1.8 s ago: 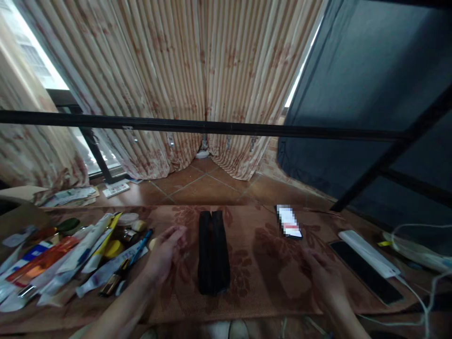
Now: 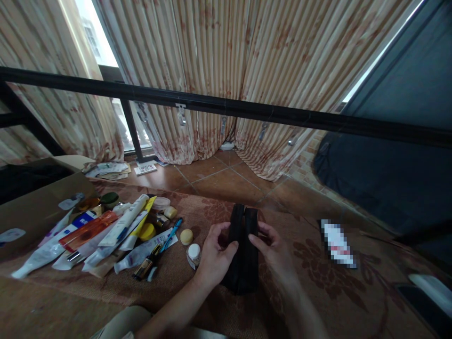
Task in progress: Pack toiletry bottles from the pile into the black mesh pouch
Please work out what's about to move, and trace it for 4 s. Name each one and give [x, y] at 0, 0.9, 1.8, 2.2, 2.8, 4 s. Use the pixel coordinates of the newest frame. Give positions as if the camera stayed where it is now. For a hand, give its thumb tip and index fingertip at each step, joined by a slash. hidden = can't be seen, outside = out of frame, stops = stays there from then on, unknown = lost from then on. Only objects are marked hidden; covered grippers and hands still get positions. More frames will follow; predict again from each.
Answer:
left hand: [234, 242]/[232, 226] [226, 248]/[231, 225] [234, 247]/[237, 230] [245, 262]/[247, 246] [252, 270]/[255, 264] [245, 264]/[251, 258]
right hand: [250, 234]/[254, 224] [250, 240]/[250, 222] [260, 232]/[254, 226] [253, 235]/[253, 226] [246, 239]/[251, 223] [267, 230]/[263, 225]

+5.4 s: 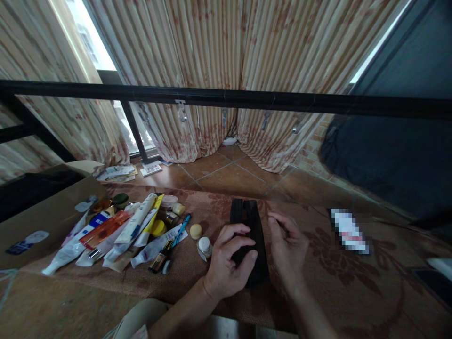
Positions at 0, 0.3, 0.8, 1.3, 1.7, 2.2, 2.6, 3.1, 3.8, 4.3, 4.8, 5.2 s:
small white-capped bottle of reddish liquid: [205, 249] [205, 249] [205, 249] [205, 249] [205, 249] [205, 249] [205, 249] [207, 248] [204, 226] [201, 225] [208, 227] [208, 226]
left hand: [253, 253]/[258, 246] [253, 252]/[257, 245] [253, 252]/[258, 246] [247, 249]/[253, 243] [239, 241]/[245, 238] [203, 212]/[203, 211] [205, 243]/[207, 223] [207, 263]/[210, 251] [199, 215]/[210, 221] [212, 227]/[208, 212] [219, 234]/[214, 211] [219, 234]/[214, 211]

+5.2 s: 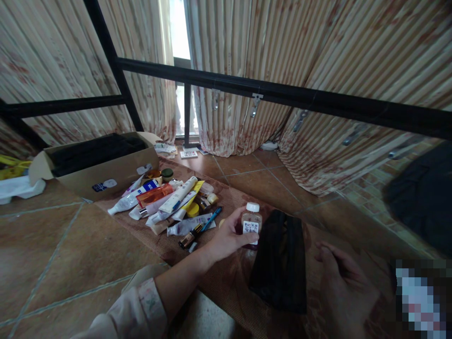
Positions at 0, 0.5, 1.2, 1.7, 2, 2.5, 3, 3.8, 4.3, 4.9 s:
small white-capped bottle of reddish liquid: [251, 226] [249, 223] [245, 223] [245, 223] [243, 224] [241, 227] [244, 227] [243, 227] [244, 232] [242, 240]
left hand: [260, 238]/[256, 212] [258, 232]/[253, 215] [250, 220]/[248, 218] [249, 229]/[248, 218] [247, 223]/[245, 222] [249, 226]/[245, 223] [249, 230]/[248, 221] [253, 227]/[247, 224] [252, 228]/[247, 230] [252, 239]/[249, 235]

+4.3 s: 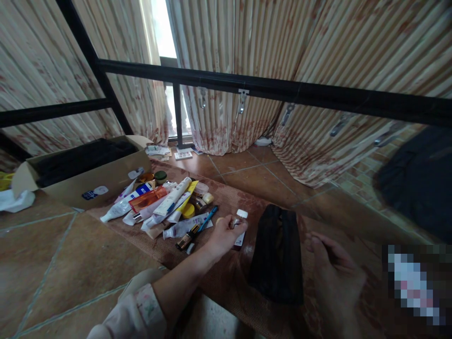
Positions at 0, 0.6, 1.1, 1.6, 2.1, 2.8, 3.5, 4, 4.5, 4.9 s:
small white-capped bottle of reddish liquid: [239, 229] [238, 237] stops
left hand: [247, 225]/[242, 227] [248, 236]/[245, 232] [246, 241]/[243, 234] [239, 248]/[241, 237] [239, 246]/[241, 235] [248, 245]/[243, 235] [243, 249]/[241, 231] [243, 252]/[243, 233] [240, 254]/[242, 229] [239, 253]/[242, 228]

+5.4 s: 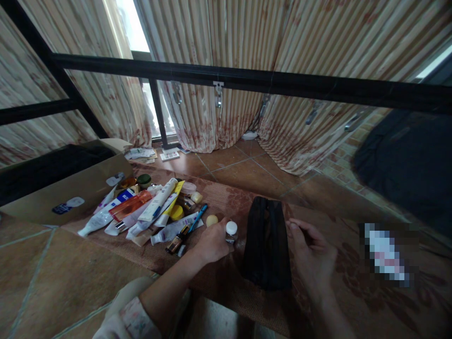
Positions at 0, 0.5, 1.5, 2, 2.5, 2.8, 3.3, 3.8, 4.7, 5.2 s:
left hand: [232, 248]/[232, 232] [234, 248]/[232, 232] [234, 248]/[230, 222] [233, 247]/[231, 221] [237, 238]/[229, 218] [237, 235]/[230, 218] [239, 233]/[233, 217] [240, 230]/[234, 216] [232, 237]/[239, 222] [227, 251]/[234, 221]
right hand: [293, 224]/[290, 222] [292, 224]/[289, 222] [293, 224]/[290, 221] [293, 224]/[287, 222] [292, 224]/[286, 222] [293, 224]/[287, 222] [293, 224]/[287, 221] [293, 224]/[287, 222] [291, 224]/[285, 222] [306, 224]/[302, 221]

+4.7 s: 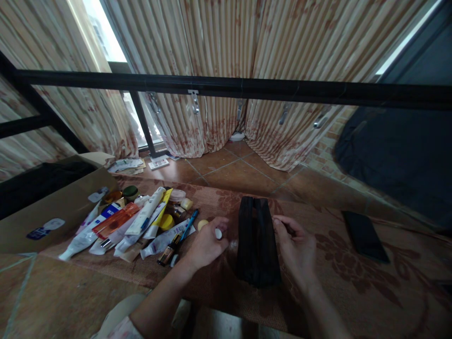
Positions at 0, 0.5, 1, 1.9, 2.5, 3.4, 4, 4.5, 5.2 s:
small white-capped bottle of reddish liquid: [218, 237] [216, 240] [210, 240] [190, 240] [190, 231] stops
white tube with blue end: [145, 212] [145, 212] [145, 212] [145, 207] [157, 201] [258, 219] [262, 229] [255, 245] hidden
left hand: [224, 241]/[230, 224] [220, 255]/[224, 224] [212, 244]/[213, 242] [153, 223]/[147, 212] [149, 216]/[153, 201] [209, 230]/[215, 225] [236, 242]/[237, 220] [237, 243]/[242, 221] [238, 234]/[237, 222]
right hand: [277, 220]/[272, 219] [289, 219]/[286, 217] [212, 256]/[217, 233] [178, 251]/[191, 228] [192, 240]/[194, 235] [244, 230]/[248, 221] [263, 237]/[266, 220] [259, 247]/[255, 233] [269, 231]/[285, 219]

